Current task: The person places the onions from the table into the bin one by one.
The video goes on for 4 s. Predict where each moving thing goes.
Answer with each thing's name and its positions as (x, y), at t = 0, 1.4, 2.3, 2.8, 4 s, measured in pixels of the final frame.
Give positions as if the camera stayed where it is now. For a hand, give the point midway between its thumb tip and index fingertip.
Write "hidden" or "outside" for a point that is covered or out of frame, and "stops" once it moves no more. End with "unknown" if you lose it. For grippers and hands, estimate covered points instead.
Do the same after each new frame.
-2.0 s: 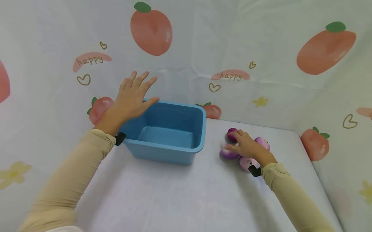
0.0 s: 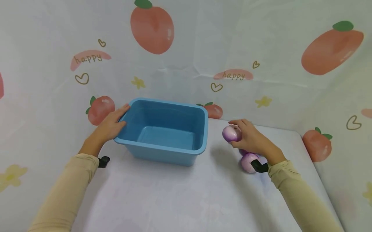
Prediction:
purple onion with pale underside: (231, 134) (161, 111) (144, 121) (148, 128) (154, 131)
right hand: (230, 134) (159, 112) (143, 121) (148, 128) (146, 121)

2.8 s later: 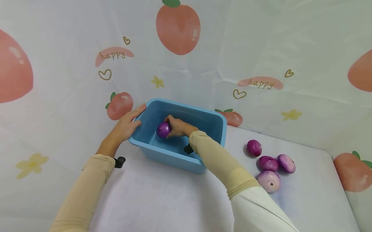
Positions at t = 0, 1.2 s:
purple onion with pale underside: (164, 130) (170, 134)

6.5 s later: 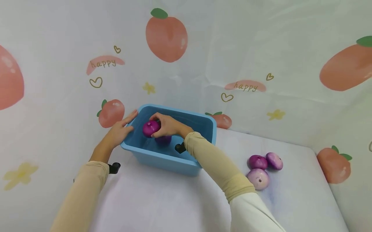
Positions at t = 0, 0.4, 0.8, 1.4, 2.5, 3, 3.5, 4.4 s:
small magenta onion: (151, 129) (151, 140) (149, 142) (153, 149) stops
right hand: (148, 128) (147, 139) (145, 142) (146, 143) (188, 113) (243, 120) (273, 140) (274, 158)

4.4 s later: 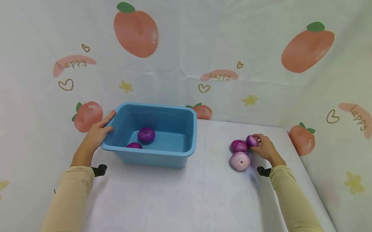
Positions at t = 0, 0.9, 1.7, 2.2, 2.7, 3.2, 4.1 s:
flat purple and white onion: (253, 142) (253, 144) (240, 121) (214, 108) (177, 103) (150, 110) (147, 130)
right hand: (251, 142) (252, 144) (238, 119) (212, 107) (173, 103) (146, 109) (143, 130)

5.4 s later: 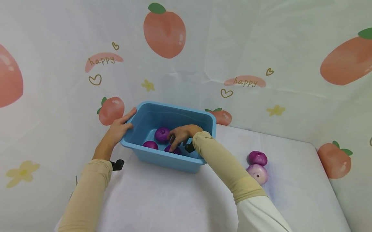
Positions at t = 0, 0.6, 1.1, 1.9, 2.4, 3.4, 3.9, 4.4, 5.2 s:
wide magenta onion: (257, 159) (257, 159) (257, 159) (257, 159) (257, 159) (258, 159) (259, 146) (252, 120) (203, 99)
right hand: (166, 145) (167, 144) (171, 128) (236, 121) (254, 141) (257, 158) (257, 144) (249, 117) (199, 96)

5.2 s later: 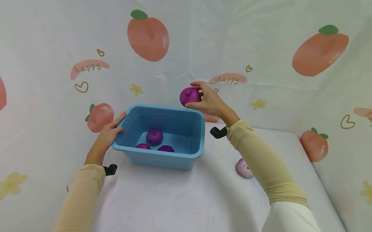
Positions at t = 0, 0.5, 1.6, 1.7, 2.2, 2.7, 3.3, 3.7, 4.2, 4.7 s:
wide magenta onion: (190, 97) (166, 105) (166, 132) (166, 132) (167, 139) stops
right hand: (187, 95) (163, 103) (161, 132) (162, 132) (162, 133) (162, 133) (166, 121) (205, 119) (238, 146) (243, 162)

